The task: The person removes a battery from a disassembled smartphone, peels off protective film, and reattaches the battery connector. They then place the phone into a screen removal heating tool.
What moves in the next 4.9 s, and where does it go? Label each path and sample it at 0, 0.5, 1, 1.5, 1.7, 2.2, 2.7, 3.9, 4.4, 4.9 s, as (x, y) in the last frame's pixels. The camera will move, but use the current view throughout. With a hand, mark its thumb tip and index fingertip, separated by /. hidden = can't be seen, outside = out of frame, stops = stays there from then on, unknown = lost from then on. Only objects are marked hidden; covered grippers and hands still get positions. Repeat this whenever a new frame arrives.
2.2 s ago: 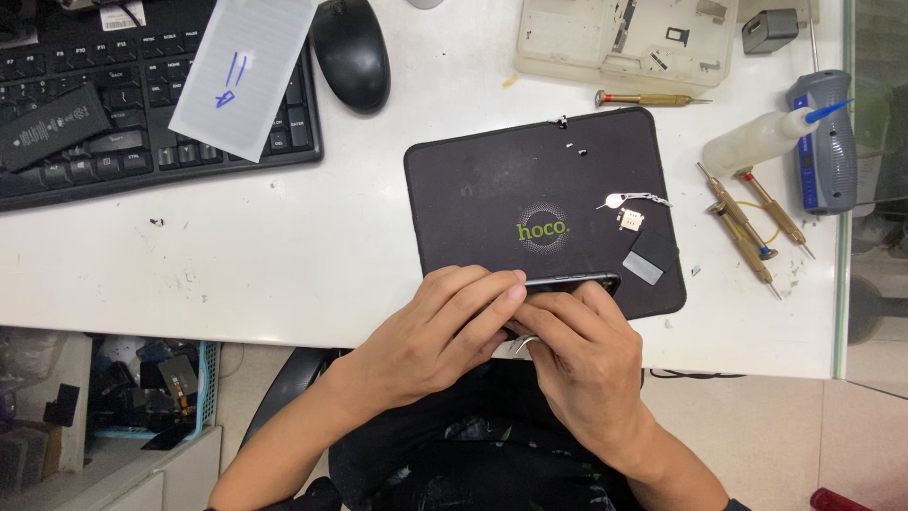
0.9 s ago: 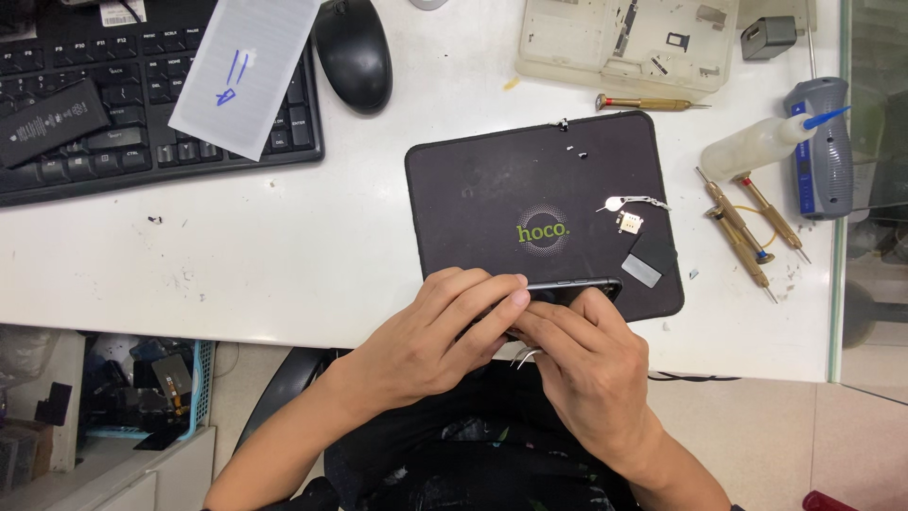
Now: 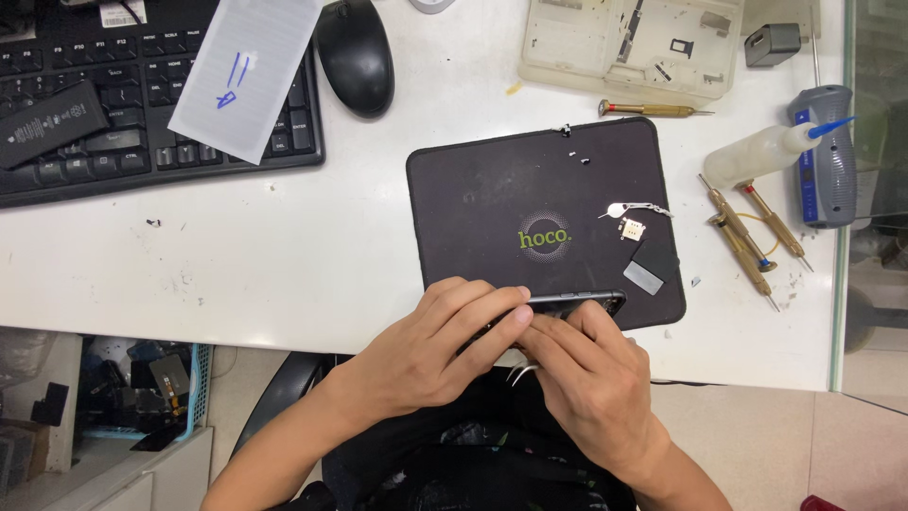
black iPhone housing with cracked back: (548, 309) (549, 314) (548, 314) (543, 303) (533, 304) (527, 301) (521, 303) (517, 303) (519, 307) (462, 334)
round black wireless charging coil: hidden hidden hidden hidden hidden (520, 300) (528, 303) (632, 320) (703, 296) (701, 278)
curved metal tweezers: (521, 373) (522, 391) (523, 392) (516, 375) (529, 350) (531, 337) (561, 317) (668, 355) (752, 343) (587, 235)
left hand: (503, 343)/(525, 307) (499, 347)/(525, 321) (501, 351)/(528, 327) (502, 344)/(520, 298) (492, 346)/(512, 273) (495, 352)/(510, 258) (498, 350)/(505, 251) (492, 355)/(502, 246) (504, 367)/(515, 262) (466, 426)/(475, 298)
right hand: (526, 341)/(519, 326) (528, 340)/(520, 333) (529, 338)/(519, 335) (514, 339)/(512, 321) (527, 320)/(525, 297) (531, 321)/(523, 306) (541, 318)/(541, 276) (617, 319)/(638, 302) (682, 289)/(724, 270) (690, 264)/(719, 244)

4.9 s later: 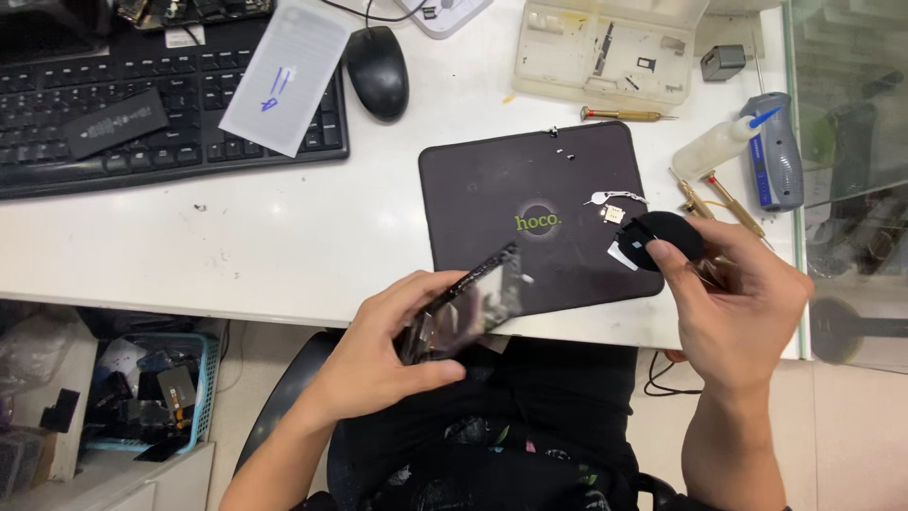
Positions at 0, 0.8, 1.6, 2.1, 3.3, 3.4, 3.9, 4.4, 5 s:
black iPhone housing with cracked back: (461, 307) (331, 303) (317, 312) (383, 312) (481, 372) (459, 375) (420, 387) (418, 390) (326, 460)
round black wireless charging coil: (660, 240) (343, 136) (273, 54) (240, 89) stops
curved metal tweezers: (573, 220) (385, 102) (306, 2) (499, 174) (657, 252) hidden hidden hidden (659, 230)
tiny black and white scraps: (560, 146) (560, 146) (560, 146) (560, 146) (560, 146) (560, 146) (518, 151) (534, 166) (124, 391)
left hand: (468, 382)/(471, 279) (268, 308)/(384, 287) (256, 318)/(372, 290) (347, 316)/(437, 291) (434, 358)/(528, 363) (413, 365)/(507, 363) (375, 384)/(466, 372) (371, 383)/(466, 375) (266, 496)/(377, 419)
right hand: (654, 239)/(675, 221) (346, 127)/(369, 132) (283, 13)/outside (484, 71)/(486, 120) (653, 252)/(654, 228) (611, 226)/(613, 192) (547, 175)/(531, 166) (541, 167)/(541, 161) (158, 368)/(158, 365)

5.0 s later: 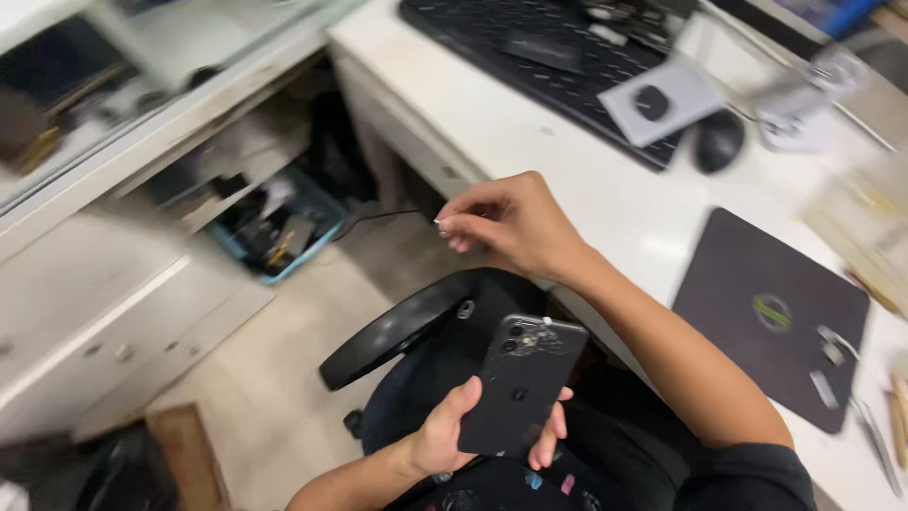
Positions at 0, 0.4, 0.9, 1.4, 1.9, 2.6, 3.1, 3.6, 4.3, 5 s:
black iPhone housing with cracked back: (521, 387) (310, 399) (270, 384) (588, 325) (707, 391) (677, 364) (730, 478) outside (685, 490) (656, 457)
SIM eject pin with white chain: (837, 339) (837, 339) (837, 339) (837, 339) (806, 348) (831, 115) hidden hidden hidden hidden
clear plastic tub of tools: hidden hidden hidden hidden hidden hidden outside outside outside (826, 445)
tiny black and white scraps: (437, 223) (66, 404) hidden hidden hidden hidden hidden hidden hidden hidden
left hand: (470, 375)/(569, 391) (226, 429)/(351, 377) (209, 415)/(318, 347) (551, 299)/(634, 335) (684, 348)/(750, 418) (650, 325)/(718, 389) (733, 437)/outside (726, 481)/outside (698, 457)/outside (654, 415)/(672, 488)
right hand: (449, 225)/(444, 223) (115, 384)/(88, 385) (207, 311)/(230, 310) (846, 276)/(851, 281) (803, 350)/(805, 338) (843, 116)/(842, 106) outside outside outside (787, 416)/(860, 458)

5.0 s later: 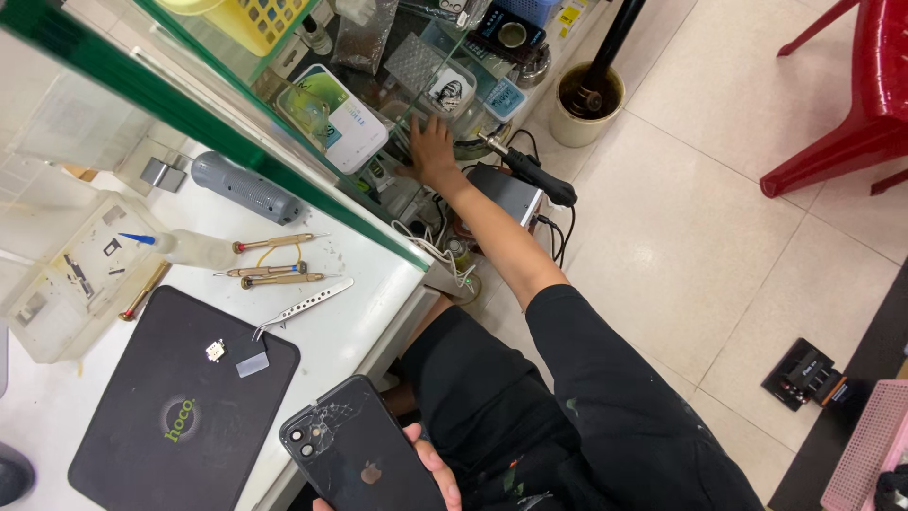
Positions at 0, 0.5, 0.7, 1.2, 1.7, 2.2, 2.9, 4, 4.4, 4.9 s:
black iPhone housing with cracked back: (366, 467) (371, 469) (292, 471) outside outside outside outside outside outside (171, 452)
small silver SIM reader module: (216, 349) (216, 349) (216, 349) (216, 349) (216, 349) (216, 349) (209, 363) (77, 396) stops
small black and grey film piece: (250, 359) (250, 359) (250, 359) (250, 359) (250, 359) (216, 363) hidden hidden (237, 312) (237, 312)
clear plastic tub of tools: (409, 145) (415, 164) stops
left hand: (313, 498)/(407, 420) (318, 490)/(417, 424) (235, 501)/(330, 420) outside outside outside outside/(185, 486) outside/(163, 474) outside/(155, 463) (176, 492)/(209, 433)
right hand: (395, 175)/(413, 113) (519, 217)/(520, 204) (557, 262)/(554, 255) (301, 372)/(273, 361) (243, 309)/(215, 303) (227, 384)/(177, 396) (202, 380)/(171, 371) (113, 449)/(87, 425) outside/(97, 481) (197, 500)/(138, 423)

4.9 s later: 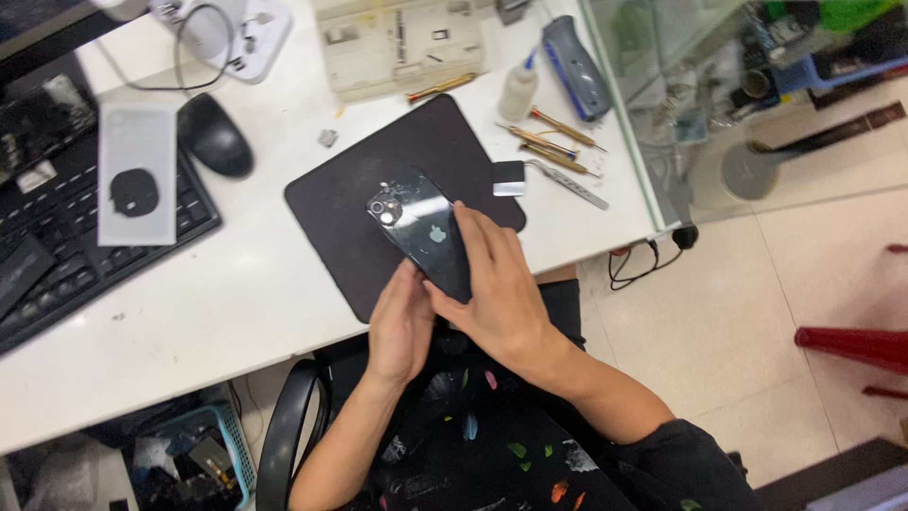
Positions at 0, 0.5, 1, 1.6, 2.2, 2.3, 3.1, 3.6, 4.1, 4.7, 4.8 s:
black iPhone housing with cracked back: (431, 238) (551, 261) (662, 352) (701, 412) (686, 388) (678, 386) (445, 224) (357, 205) (340, 239) (452, 198) (454, 202)
small black and grey film piece: (508, 177) (508, 177) (508, 177) (508, 177) (508, 177) (508, 177) (508, 177) (508, 177) (528, 121) (489, 44) (489, 44)
black phone clamp fixture: hidden (729, 474) (729, 474) (690, 440) (671, 506) outside (566, 113) (415, 67) (392, 104) stops
left hand: (404, 270)/(437, 244) (543, 275)/(569, 241) (666, 338)/(673, 362) (707, 373)/(703, 439) (687, 346)/(697, 415) (679, 343)/(692, 419) (398, 175)/(494, 213) (291, 176)/(406, 180) (269, 224)/(386, 203) (398, 184)/(454, 170) (402, 186)/(455, 172)
right hand: (432, 291)/(463, 203) (529, 311)/(593, 249) (731, 405)/(738, 405) (671, 417)/(710, 464) (647, 489)/outside (645, 508)/outside (502, 183)/(606, 81) (396, 185)/(472, 66) (531, 141)/(535, 102) (487, 291)/(428, 116) (498, 287)/(419, 122)

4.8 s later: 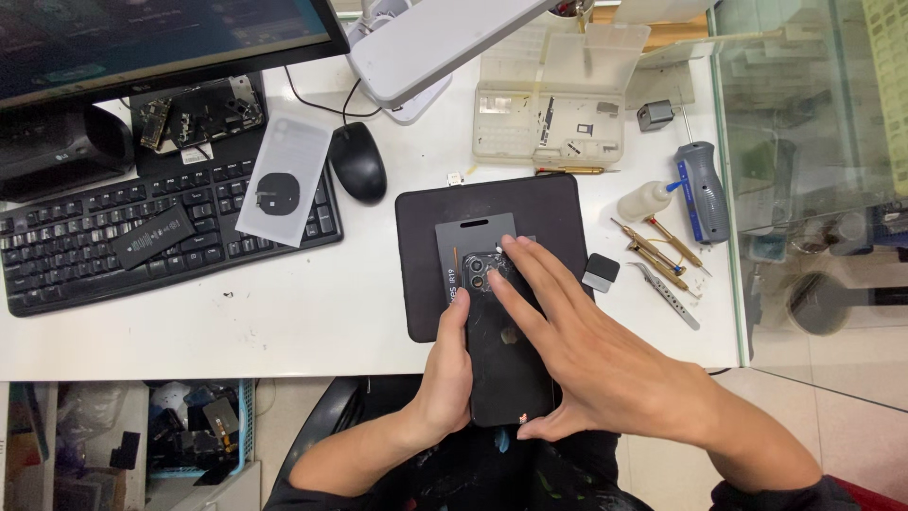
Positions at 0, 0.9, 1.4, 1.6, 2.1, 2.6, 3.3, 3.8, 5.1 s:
black iPhone housing with cracked back: (506, 338) (496, 292) (493, 294) (491, 295) (498, 298) (495, 301) (500, 301) (502, 298) (494, 299)
black phone clamp fixture: (482, 273) (482, 273) (482, 273) (482, 273) (491, 304) stops
left hand: (457, 298)/(511, 294) (486, 378)/(458, 254) (484, 380)/(456, 256) (475, 384)/(447, 257) (469, 367)/(446, 256) (465, 362)/(447, 261) (484, 402)/(459, 231) (487, 393)/(462, 227) (468, 363)/(437, 247)
right hand: (530, 444)/(496, 272) (524, 383)/(463, 228) (482, 213)/(472, 202) (524, 219)/(522, 210) (574, 286)/(561, 280) (560, 301)/(559, 287) (562, 303)/(559, 281) (539, 400)/(515, 231) (562, 293)/(570, 231)

